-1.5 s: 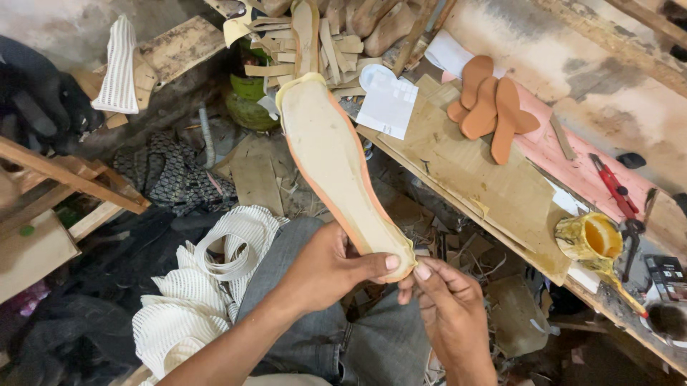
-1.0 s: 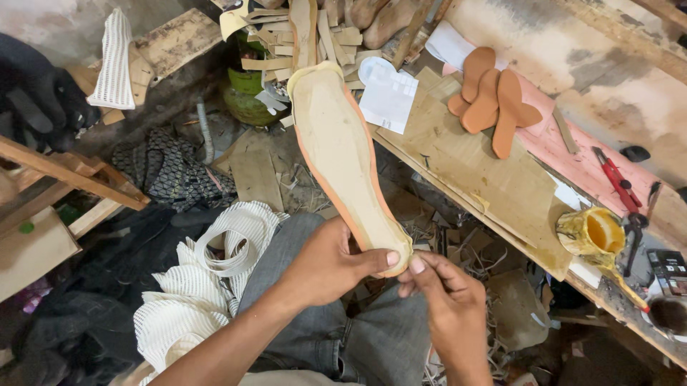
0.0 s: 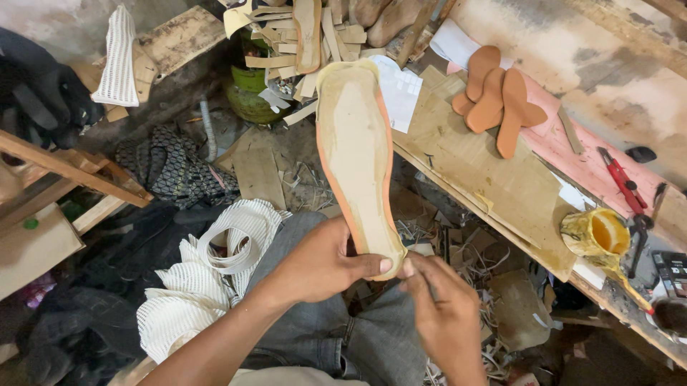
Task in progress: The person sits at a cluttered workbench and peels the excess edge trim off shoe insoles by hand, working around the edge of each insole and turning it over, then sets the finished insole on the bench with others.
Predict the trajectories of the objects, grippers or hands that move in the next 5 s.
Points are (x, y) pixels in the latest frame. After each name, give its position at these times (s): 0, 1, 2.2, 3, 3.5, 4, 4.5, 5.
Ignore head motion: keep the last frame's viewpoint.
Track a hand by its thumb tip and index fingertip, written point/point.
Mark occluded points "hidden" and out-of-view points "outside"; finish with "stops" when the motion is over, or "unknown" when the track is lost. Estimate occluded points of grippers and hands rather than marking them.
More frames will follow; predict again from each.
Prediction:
beige insole with orange edge trim: (359, 169) (393, 202) (370, 237) (375, 262) (368, 293) (370, 299) (373, 296) (378, 299)
left hand: (391, 266)/(395, 254) (401, 284)/(404, 239) (405, 262)/(380, 240) (379, 223)/(392, 201) (403, 260)/(397, 260) (404, 263)/(397, 267) (399, 256)/(404, 236) (404, 250)/(401, 243)
right hand: (412, 271)/(405, 257) (410, 262)/(395, 256) (422, 253)/(421, 238) (385, 260)/(401, 230) (430, 250)/(421, 248) (416, 279)/(415, 243) (442, 278)/(436, 234) (429, 274)/(420, 243)

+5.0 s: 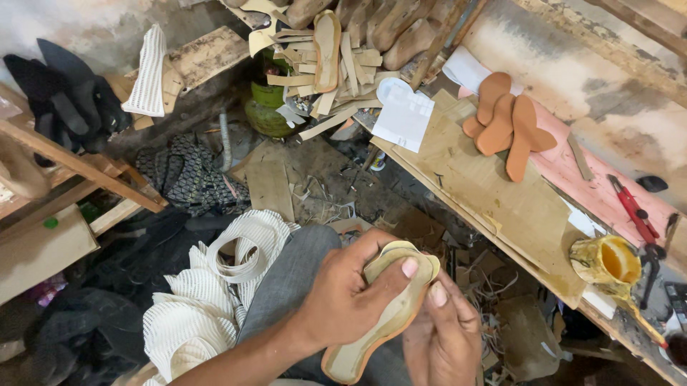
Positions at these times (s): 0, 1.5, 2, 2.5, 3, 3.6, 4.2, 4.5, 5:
beige insole with orange edge trim: (384, 313) (332, 318) (333, 322) (346, 316) (387, 320) (315, 213) (310, 210) (318, 206) (337, 201)
left hand: (412, 265)/(410, 258) (391, 288)/(396, 265) (387, 287)/(389, 269) (398, 276)/(396, 262) (417, 274)/(411, 252) (395, 245)/(394, 230) (400, 249)/(403, 242) (403, 254)/(405, 243) (409, 262)/(411, 253)
right hand: (436, 292)/(428, 260) (429, 284)/(402, 293) (409, 291)/(394, 297) (418, 284)/(399, 282) (434, 258)/(423, 265) (400, 295)/(419, 243) (413, 296)/(424, 253) (416, 295)/(428, 255) (430, 298)/(432, 262)

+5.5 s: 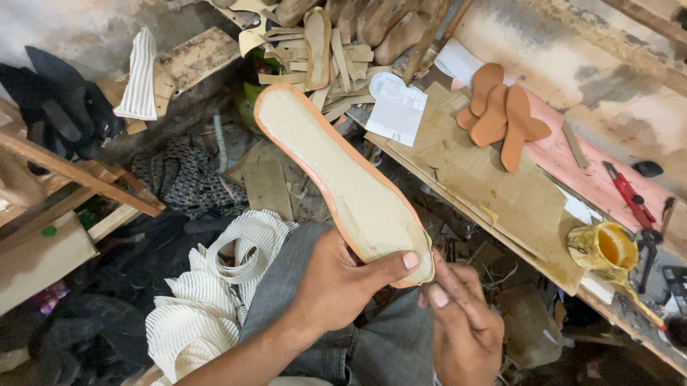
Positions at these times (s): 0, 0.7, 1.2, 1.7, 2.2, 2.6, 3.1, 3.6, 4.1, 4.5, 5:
beige insole with orange edge trim: (346, 188) (391, 198) (321, 217) (333, 216) (318, 232) (333, 230) (327, 214) (339, 208) (336, 197) (344, 204) (351, 195)
left hand: (410, 260)/(409, 247) (416, 285)/(415, 249) (405, 246)/(404, 240) (407, 251)/(412, 250) (424, 272)/(423, 259) (416, 270)/(415, 262) (422, 266)/(424, 260) (429, 277)/(426, 264) (431, 282)/(431, 266) (425, 293)/(424, 277) (418, 283)/(421, 273)
right hand: (436, 292)/(437, 258) (429, 282)/(416, 275) (427, 285)/(427, 249) (433, 283)/(423, 266) (435, 282)/(431, 269) (425, 304)/(431, 269) (421, 300)/(434, 273) (448, 311)/(436, 272) (425, 312)/(439, 287) (451, 321)/(435, 280) (421, 314)/(426, 287)

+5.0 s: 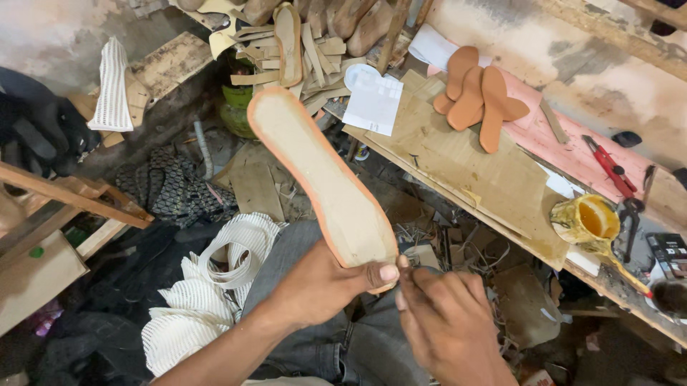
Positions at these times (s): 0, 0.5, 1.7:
beige insole with orange edge trim: (325, 188) (357, 185) (290, 305)
left hand: (396, 270)/(400, 260) (410, 271)/(414, 268) (408, 254)/(406, 241)
right hand: (405, 300)/(407, 273) (425, 287)/(409, 281) (416, 273)/(417, 261)

